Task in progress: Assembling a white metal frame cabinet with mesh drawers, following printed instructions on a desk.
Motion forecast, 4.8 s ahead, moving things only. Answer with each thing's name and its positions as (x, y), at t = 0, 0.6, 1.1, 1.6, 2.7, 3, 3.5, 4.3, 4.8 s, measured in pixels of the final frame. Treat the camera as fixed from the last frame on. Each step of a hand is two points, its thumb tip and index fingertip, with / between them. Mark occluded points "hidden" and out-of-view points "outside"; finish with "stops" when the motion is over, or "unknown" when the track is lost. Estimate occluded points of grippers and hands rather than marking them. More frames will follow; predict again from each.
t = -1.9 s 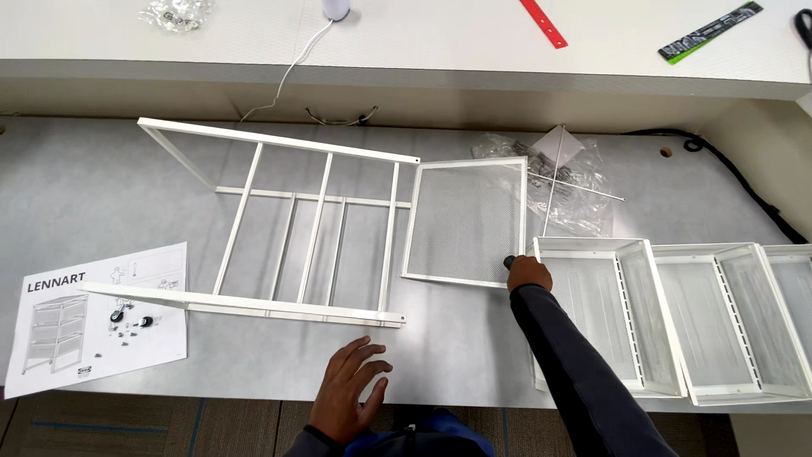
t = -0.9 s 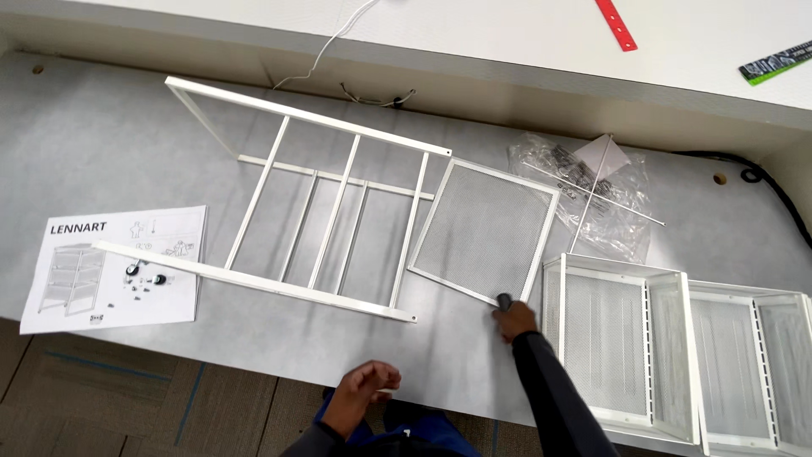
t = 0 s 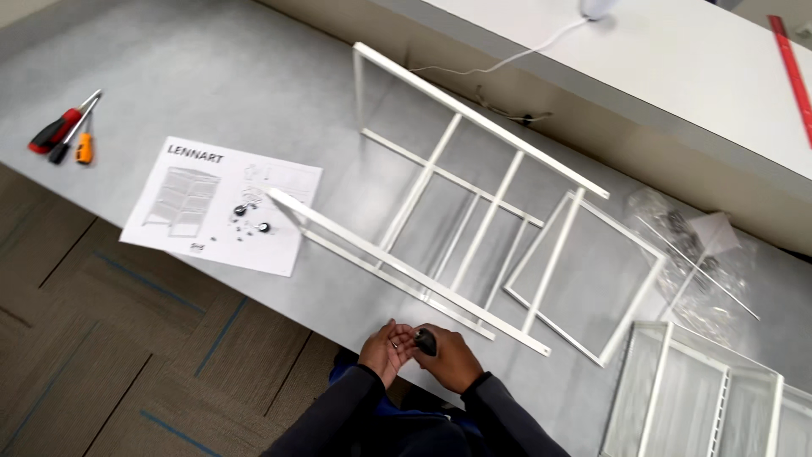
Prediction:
white metal cabinet frame: (450, 216) (450, 216) (450, 216) (437, 190) (429, 182) (419, 174) (423, 155) (424, 180) (429, 215)
black and yellow-green screwdriver: (425, 341) (461, 347) (466, 358) (517, 385) (501, 373) (499, 364) (447, 306) (425, 317) (498, 343)
left hand: (394, 318)/(410, 329) (251, 242)/(263, 246) (305, 256)/(308, 257) (365, 246)/(348, 232) (422, 111)/(404, 96) (417, 89)/(405, 82) (420, 56)/(399, 62) (373, 92)/(354, 102) (345, 182)/(348, 189)
right hand: (416, 352)/(410, 343) (446, 348)/(447, 344) (451, 354)/(453, 356) (514, 361)/(529, 362) (493, 346)/(512, 340) (490, 336)/(513, 324) (431, 284)/(448, 264) (411, 292)/(417, 283) (478, 318)/(500, 305)

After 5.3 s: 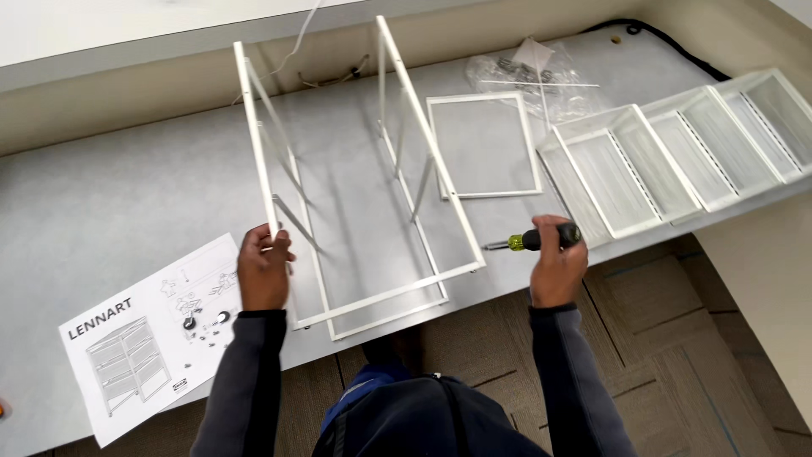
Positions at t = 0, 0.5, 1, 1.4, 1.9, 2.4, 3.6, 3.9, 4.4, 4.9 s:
black and yellow-green screwdriver: (530, 239) (547, 337) (489, 348) (487, 339) (486, 337) (488, 336) (488, 335) (491, 327) (499, 325) (499, 318)
left hand: (283, 233)/(279, 229) (408, 314)/(417, 311) (463, 295)/(453, 278) (481, 290)/(476, 273) (482, 288)/(479, 271) (488, 293)/(468, 258) (480, 291)/(470, 268) (466, 279)/(464, 266) (458, 275)/(461, 265) (459, 269)/(462, 262)
right hand: (542, 219)/(536, 221) (552, 364)/(544, 335) (499, 355)/(472, 352) (500, 347)/(471, 348) (498, 347)/(469, 347) (502, 345)/(475, 349) (500, 337)/(479, 350) (482, 341)/(492, 329) (491, 345)/(509, 317) (494, 341)/(507, 313)

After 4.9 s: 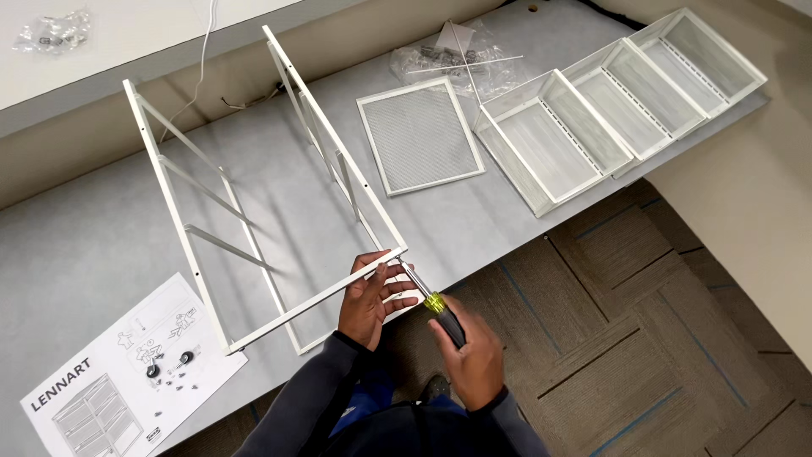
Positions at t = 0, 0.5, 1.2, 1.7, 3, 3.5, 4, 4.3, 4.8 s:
black and yellow-green screwdriver: (435, 303) (431, 305) (430, 309) (427, 310) (423, 305) (423, 303) (421, 306) stops
left hand: (383, 264)/(390, 256) (382, 262)/(390, 254) (384, 259)/(391, 254) (379, 261)/(387, 253) (395, 270)/(386, 250) (399, 271)/(386, 248) (405, 273)/(387, 250) (402, 270)/(387, 249) (391, 254)/(384, 247)
right hand: (433, 327)/(442, 297) (423, 331)/(439, 310) (459, 316)/(417, 319) (461, 310)/(414, 322) (439, 314)/(424, 328) (418, 329)/(431, 305) (439, 306)/(412, 324) (413, 332)/(420, 325) (428, 320)/(410, 327)

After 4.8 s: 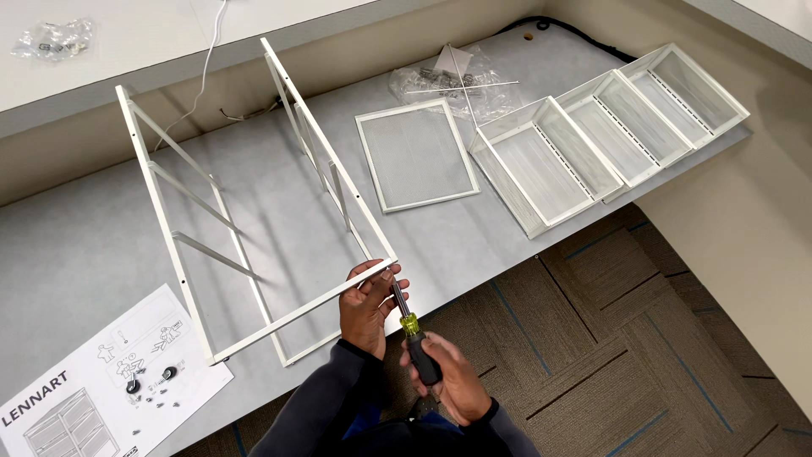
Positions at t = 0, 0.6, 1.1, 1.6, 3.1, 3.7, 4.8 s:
black and yellow-green screwdriver: (411, 328) (409, 317) (418, 322) (418, 323) (415, 312) (416, 322) (371, 382)
small metal screw: (390, 270) hidden hidden hidden hidden hidden (201, 415)
left hand: (388, 273)/(380, 265) (388, 264)/(378, 261) (382, 263)/(382, 260) (385, 266)/(383, 260) (391, 255)/(383, 252) (391, 264)/(385, 252) (213, 405)/(218, 405)
right hand: (423, 340)/(404, 347) (423, 329)/(404, 334) (437, 333)/(411, 342) (436, 335)/(410, 343) (423, 320)/(421, 327) (426, 331)/(417, 318) (377, 388)/(368, 401)

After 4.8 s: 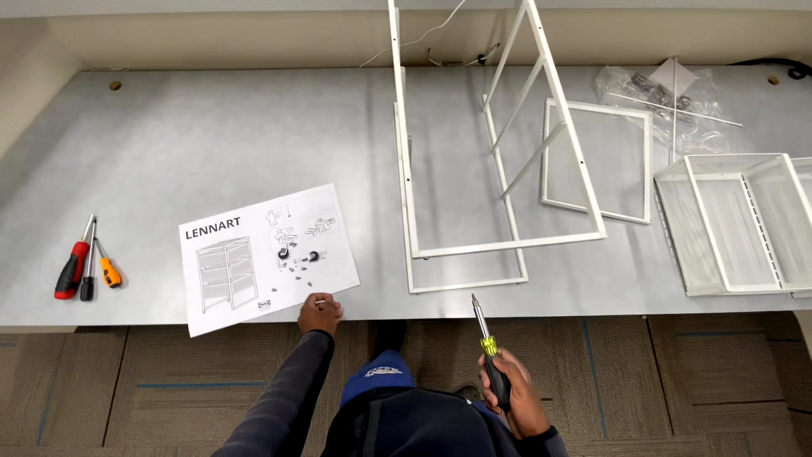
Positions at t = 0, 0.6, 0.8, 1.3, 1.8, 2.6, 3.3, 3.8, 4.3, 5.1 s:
white metal cabinet frame: (476, 140) (476, 140) (470, 148) (464, 146) (463, 145) (464, 139) (466, 134) (471, 127) stops
black and yellow-green screwdriver: (490, 349) (452, 339) (450, 335) (439, 329) (441, 332) (432, 323) (436, 313) (431, 309) (433, 311) (441, 307)
left hand: (331, 299)/(334, 301) (401, 275)/(416, 269) (411, 260)/(442, 256) (409, 250)/(443, 252) (411, 251)/(445, 252) (416, 249)/(447, 248) (414, 241)/(445, 239) stops
right hand: (494, 357)/(480, 363) (449, 356)/(439, 348) (452, 350)/(437, 342) (441, 342)/(422, 338) (461, 345)/(427, 349) (440, 333)/(416, 329) (434, 326)/(435, 313) (461, 322)/(419, 318) (462, 331)/(417, 323) (433, 330)/(452, 328)

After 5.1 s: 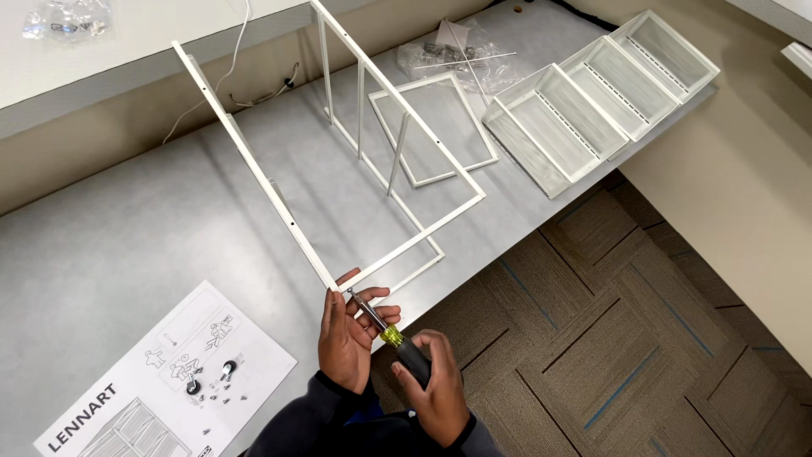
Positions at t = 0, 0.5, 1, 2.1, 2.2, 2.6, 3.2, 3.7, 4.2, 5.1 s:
left hand: (335, 292)/(357, 274) (337, 293)/(360, 273) (351, 295)/(359, 272) (354, 290)/(357, 273) (357, 291)/(358, 276) (362, 291)/(359, 275) (332, 290)/(354, 276) (353, 288)/(353, 274) (354, 287)/(354, 274) (345, 292)/(349, 275)
right hand: (397, 363)/(412, 349) (388, 381)/(410, 358) (400, 363)/(399, 356) (390, 375)/(409, 356) (399, 368)/(399, 347) (391, 369)/(392, 343) (403, 363)/(396, 365) (388, 367)/(403, 355) (413, 351)/(399, 342) (416, 359)/(409, 352)

